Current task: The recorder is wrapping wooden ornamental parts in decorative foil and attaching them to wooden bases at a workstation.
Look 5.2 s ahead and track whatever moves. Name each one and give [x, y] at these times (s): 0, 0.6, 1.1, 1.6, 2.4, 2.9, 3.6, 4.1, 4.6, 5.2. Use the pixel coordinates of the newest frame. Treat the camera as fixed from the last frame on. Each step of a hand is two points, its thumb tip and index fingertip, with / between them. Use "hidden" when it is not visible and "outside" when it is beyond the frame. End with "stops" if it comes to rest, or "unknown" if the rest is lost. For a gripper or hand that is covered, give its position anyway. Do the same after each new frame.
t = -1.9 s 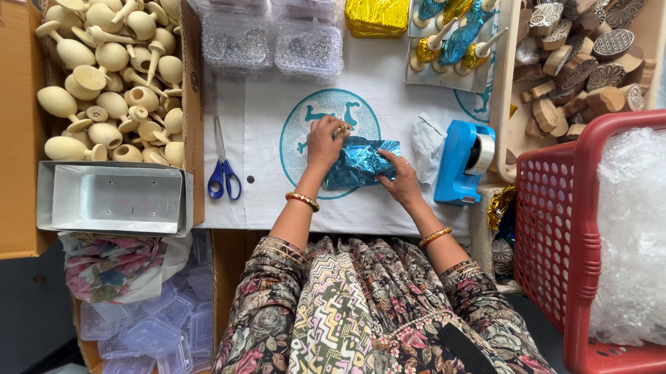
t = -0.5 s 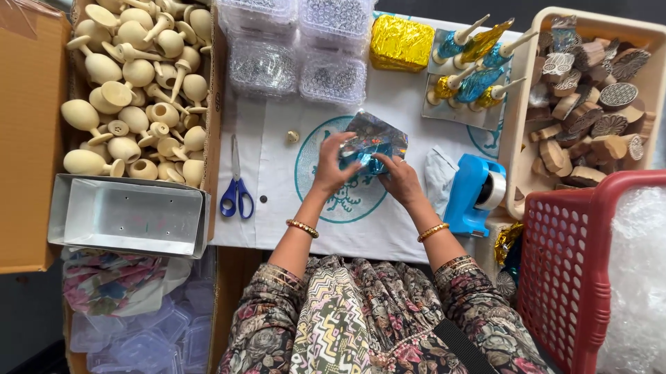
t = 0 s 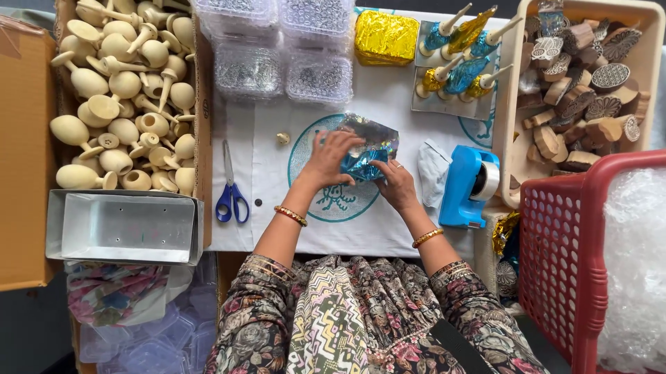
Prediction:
wooden ornament with blue foil: [367, 151] [369, 147] [365, 145] [370, 139] [361, 141] [364, 146] [373, 152] [372, 154] [356, 149] [353, 158]
left hand: [352, 181]/[357, 142] [359, 166]/[356, 144] [345, 148]/[342, 140] [364, 165]/[375, 156] [360, 167]/[373, 150] [362, 165]/[370, 152] [363, 163]/[371, 152] [364, 164]/[371, 153] [358, 164]/[353, 137] [352, 160]/[337, 165]
right hand: [374, 180]/[372, 162] [387, 160]/[391, 154] [373, 168]/[374, 164] [376, 169]/[378, 161] [374, 144]/[375, 121] [379, 152]/[378, 147] [377, 162]/[385, 138] [389, 162]/[401, 150] [371, 167]/[369, 150] [367, 174]/[368, 153]

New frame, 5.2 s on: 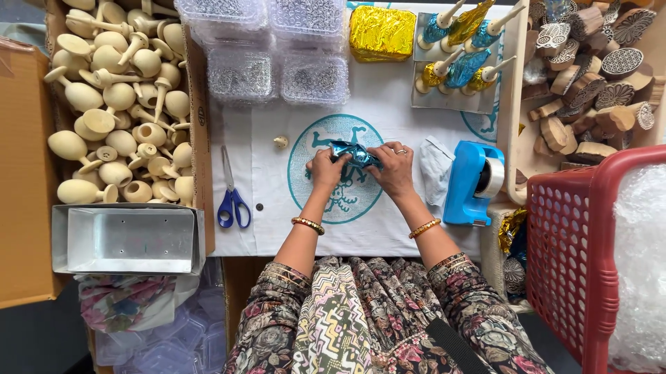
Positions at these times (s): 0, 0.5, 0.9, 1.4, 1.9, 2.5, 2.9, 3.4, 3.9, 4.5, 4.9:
wooden ornament with blue foil: [353, 154] [356, 154] [362, 158] [363, 157] [366, 158] [367, 159] [366, 157] [362, 156] [357, 150] [349, 155] [350, 145]
left hand: [352, 156]/[338, 161] [346, 155]/[331, 130] [349, 160]/[349, 154] [365, 163]/[353, 153] [368, 163]/[358, 154] [354, 153]/[351, 153] [370, 161]/[358, 153] [355, 162]/[344, 142] [364, 155]/[352, 130] [360, 152]/[345, 131] [356, 161]/[340, 143]
right hand: [368, 170]/[368, 149] [364, 170]/[367, 148] [361, 171]/[368, 149] [364, 170]/[368, 145] [368, 169]/[369, 147] [364, 172]/[366, 147] [368, 168]/[367, 146] [362, 169]/[363, 144] [358, 161]/[359, 139] [357, 163]/[357, 141] [362, 151]/[365, 141]

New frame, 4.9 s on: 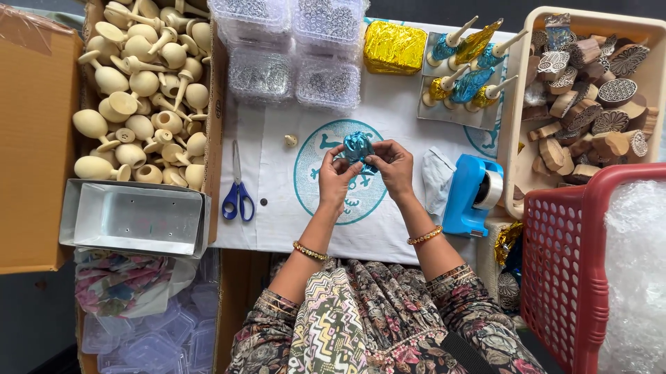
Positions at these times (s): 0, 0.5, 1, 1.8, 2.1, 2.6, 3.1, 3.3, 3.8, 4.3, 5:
wooden ornament with blue foil: [358, 150] [361, 152] [367, 155] [378, 153] [377, 152] [372, 151] [371, 152] [372, 152] [374, 155] [371, 157] [377, 157]
left hand: [363, 164]/[348, 147] [357, 165]/[348, 142] [360, 167]/[360, 152] [374, 171]/[371, 160] [376, 171]/[369, 167] [366, 168]/[367, 163] [365, 165]/[361, 160] [365, 161]/[363, 156] [363, 168]/[361, 160] [357, 165]/[357, 164] [363, 170]/[363, 165]
right hand: [368, 156]/[372, 146] [371, 161]/[372, 155] [370, 169]/[368, 148] [375, 161]/[377, 152] [371, 161]/[371, 158] [376, 165]/[376, 152] [375, 170]/[372, 157] [372, 171]/[373, 156] [371, 171]/[373, 153] [366, 174]/[369, 155] [373, 170]/[378, 156]

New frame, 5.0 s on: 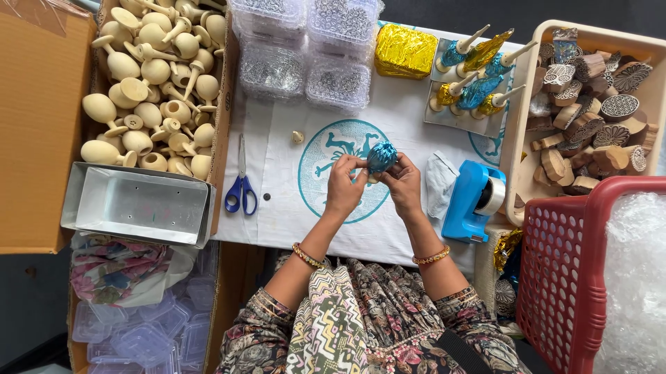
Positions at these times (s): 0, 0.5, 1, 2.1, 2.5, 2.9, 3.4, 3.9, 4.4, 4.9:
wooden ornament with blue foil: [381, 159] [374, 158] [375, 174] [372, 174] [352, 168] [352, 170] [352, 174] [353, 177] [345, 166] [353, 168]
left hand: [366, 171]/[367, 166] [374, 174]/[371, 167] [376, 177]/[375, 162] [366, 177]/[366, 169] [364, 180]/[364, 174] [365, 182]/[364, 175] [363, 189]/[368, 182] [366, 192]/[369, 183] [358, 178]/[359, 173] [367, 182]/[368, 175]
right hand: [376, 171]/[382, 158] [371, 176]/[376, 160] [379, 177]/[383, 158] [383, 172]/[382, 163] [375, 183]/[373, 174] [369, 184]/[368, 178] [373, 173]/[368, 161] [369, 176]/[368, 168] [367, 181]/[369, 167] [371, 172]/[372, 168]

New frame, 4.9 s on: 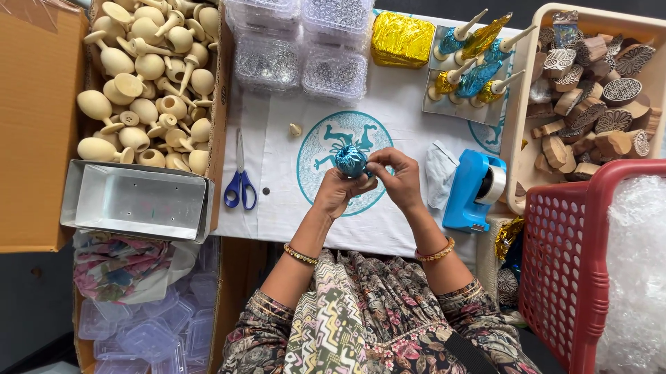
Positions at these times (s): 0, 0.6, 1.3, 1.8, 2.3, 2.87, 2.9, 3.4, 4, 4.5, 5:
wooden ornament with blue foil: [351, 162] [351, 164] [353, 153] [354, 154] [361, 158] [380, 173] [381, 174] [375, 178] [379, 185] [374, 182] [374, 173]
left hand: [365, 176]/[366, 170] [367, 178]/[366, 173] [365, 167]/[361, 157] [353, 167]/[343, 149] [362, 174]/[360, 167] [369, 181]/[372, 171] [370, 183]/[373, 173] [371, 193]/[373, 185] [371, 194]/[375, 192] [364, 189]/[360, 183] [366, 185]/[366, 176]
right hand: [369, 166]/[370, 162] [370, 165]/[373, 161] [360, 175]/[366, 153] [363, 177]/[357, 162] [366, 183]/[364, 167] [374, 186]/[375, 181] [375, 188]/[376, 183] [380, 191]/[386, 184] [378, 204]/[376, 190] [370, 196]/[369, 184] [369, 188]/[368, 179]

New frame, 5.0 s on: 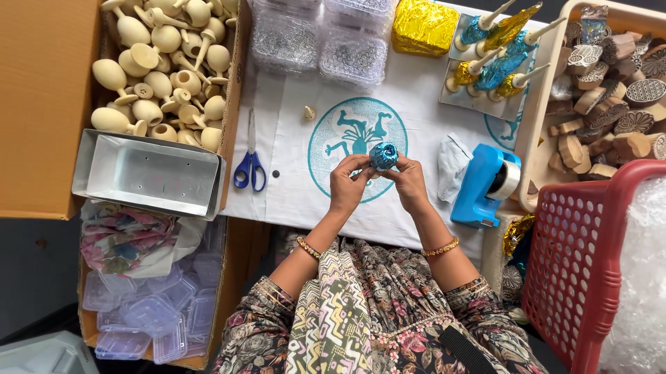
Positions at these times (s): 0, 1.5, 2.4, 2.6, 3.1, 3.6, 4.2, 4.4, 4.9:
wooden ornament with blue foil: [383, 157] [397, 159] [408, 158] [409, 158] [414, 159] [418, 157] [418, 158] [419, 165] [407, 163]
strip of clear tape: hidden hidden [494, 199] [495, 203] [480, 223] [478, 221] [461, 211] [438, 199] [428, 185]
left hand: [374, 169]/[374, 159] [394, 174]/[401, 169] [404, 172]/[411, 171] [405, 173]/[412, 171] [410, 173]/[416, 171] [412, 173]/[420, 173] [410, 174]/[421, 174] [414, 181]/[424, 180] [402, 179]/[416, 179]
right hand: [376, 173]/[376, 164] [480, 206]/[487, 201] [494, 209]/[489, 212] [490, 214]/[492, 215] [477, 223]/[493, 226] [476, 220]/[491, 222] [465, 214]/[477, 201] [451, 203]/[454, 195] [436, 189]/[438, 182]

